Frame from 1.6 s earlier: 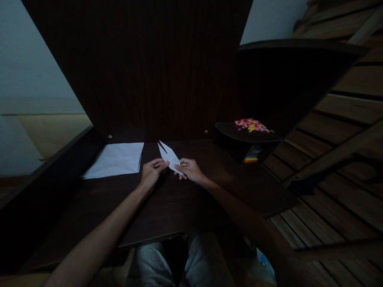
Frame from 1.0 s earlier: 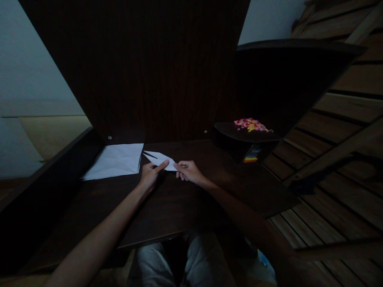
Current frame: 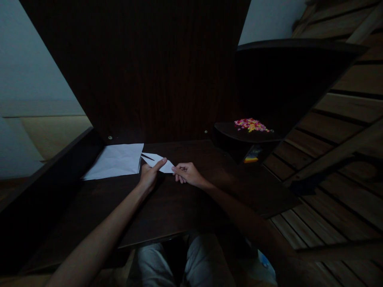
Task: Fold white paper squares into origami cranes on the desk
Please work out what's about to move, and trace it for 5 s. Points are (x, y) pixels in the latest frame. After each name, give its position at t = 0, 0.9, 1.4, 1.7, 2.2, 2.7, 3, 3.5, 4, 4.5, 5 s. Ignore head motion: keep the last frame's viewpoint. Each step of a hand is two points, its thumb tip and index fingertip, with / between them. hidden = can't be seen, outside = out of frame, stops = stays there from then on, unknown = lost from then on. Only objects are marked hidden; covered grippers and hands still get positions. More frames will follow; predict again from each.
white origami paper crane: (161, 163) (168, 168) (172, 167) (174, 170) (172, 169) (173, 168) (173, 168) (174, 173) (173, 175) (173, 175) (174, 172)
left hand: (167, 160)/(164, 163) (176, 166)/(172, 172) (176, 169)/(175, 168) (177, 170)/(177, 168) (175, 168)/(174, 165) (174, 168)/(174, 165) (174, 167)/(168, 159) (179, 173)/(177, 170) (178, 176)/(180, 170) (179, 176)/(180, 170) (178, 173)/(177, 170)
right hand: (172, 168)/(174, 176) (171, 174)/(176, 175) (175, 164)/(178, 169) (175, 166)/(178, 166) (175, 166)/(179, 166) (176, 165)/(176, 166) (176, 166)/(177, 165) (180, 160)/(180, 163) (182, 162)/(181, 162) (181, 167)/(182, 162) (179, 161)/(182, 162)

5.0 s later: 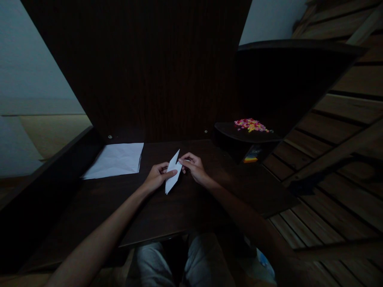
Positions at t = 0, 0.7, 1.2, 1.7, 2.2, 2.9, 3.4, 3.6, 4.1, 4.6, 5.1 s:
white origami paper crane: (174, 171) (172, 169) (171, 168) (173, 171) (172, 170) (173, 162) (171, 161) (169, 164) (172, 166) (175, 165) (177, 168)
left hand: (178, 172)/(177, 169) (178, 170)/(174, 169) (176, 168)/(173, 167) (178, 171)/(175, 170) (177, 170)/(174, 169) (171, 163)/(164, 163) (171, 162)/(165, 161) (171, 163)/(165, 156) (174, 168)/(168, 157) (176, 169)/(171, 161) (177, 172)/(176, 164)
right hand: (179, 161)/(182, 161) (181, 159)/(183, 155) (181, 159)/(181, 156) (177, 161)/(178, 164) (180, 157)/(180, 166) (182, 157)/(178, 162) (181, 159)/(177, 161) (177, 163)/(174, 162) (178, 160)/(175, 167) (177, 164)/(178, 163) (175, 164)/(177, 167)

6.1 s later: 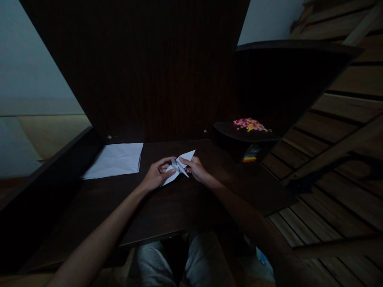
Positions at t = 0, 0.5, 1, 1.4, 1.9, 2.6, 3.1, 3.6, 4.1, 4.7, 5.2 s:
left hand: (176, 172)/(176, 159) (177, 172)/(177, 158) (177, 171)/(176, 158) (177, 171)/(175, 159) (177, 171)/(173, 154) (176, 171)/(174, 155) (175, 172)/(175, 156) (173, 175)/(175, 158) (172, 172)/(173, 158) (174, 170)/(175, 164) (174, 167)/(171, 166)

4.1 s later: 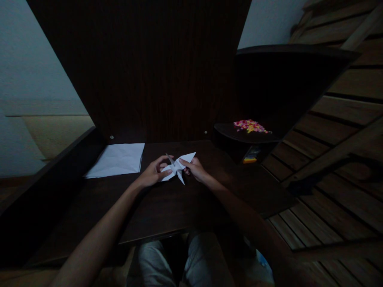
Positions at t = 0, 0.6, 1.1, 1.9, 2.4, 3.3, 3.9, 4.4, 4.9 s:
left hand: (173, 172)/(174, 159) (175, 170)/(176, 165) (175, 167)/(172, 166) (172, 163)/(170, 163) (170, 161)/(167, 163) (173, 164)/(172, 163) (173, 168)/(173, 169) stops
right hand: (179, 160)/(180, 164) (177, 163)/(177, 165) (178, 162)/(178, 164) (179, 161)/(179, 161) (181, 159)/(182, 158) (176, 164)/(178, 161) (176, 168)/(178, 168) (176, 169)/(177, 169) (181, 157)/(183, 161)

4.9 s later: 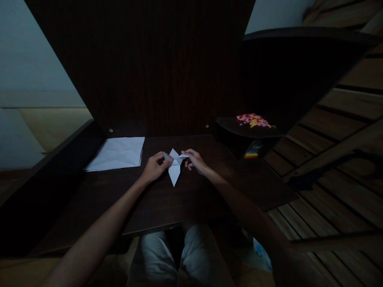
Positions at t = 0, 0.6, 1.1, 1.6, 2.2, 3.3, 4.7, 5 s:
white origami paper crane: (175, 163) (176, 163) (177, 156) (176, 161) (176, 161) (171, 156) (204, 136) (201, 136)
left hand: (173, 160)/(172, 161) (174, 164)/(175, 163) (173, 159)/(165, 148) (176, 165)/(173, 154) (175, 166)/(175, 155) (171, 159)/(168, 151) (164, 157)/(165, 153) (163, 157)/(164, 155)
right hand: (182, 152)/(184, 155) (178, 158)/(181, 160) (181, 153)/(184, 156) (177, 158)/(179, 160) (179, 156)/(181, 158) (190, 146)/(184, 154) (208, 138)/(207, 139) (203, 139)/(206, 138)

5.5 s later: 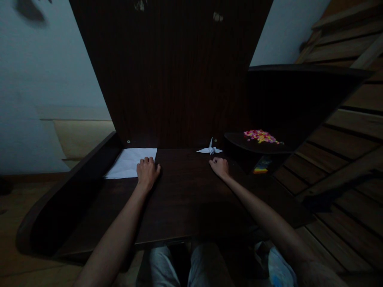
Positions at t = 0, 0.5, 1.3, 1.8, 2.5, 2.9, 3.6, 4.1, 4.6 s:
white origami paper crane: (211, 150) (211, 150) (210, 149) (201, 154) (183, 164) (180, 160) (183, 160) stops
left hand: (158, 164)/(153, 162) (153, 163)/(149, 165) (157, 161)/(154, 163) (175, 168)/(175, 164) (181, 171)/(180, 172) (177, 167)/(179, 167) stops
right hand: (211, 161)/(211, 166) (196, 163)/(198, 170) (211, 151)/(215, 151) (204, 151)/(204, 155) (186, 159)/(189, 166) (180, 169)/(179, 172) (184, 166)/(182, 168) (182, 168)/(182, 170) (185, 168)/(182, 171)

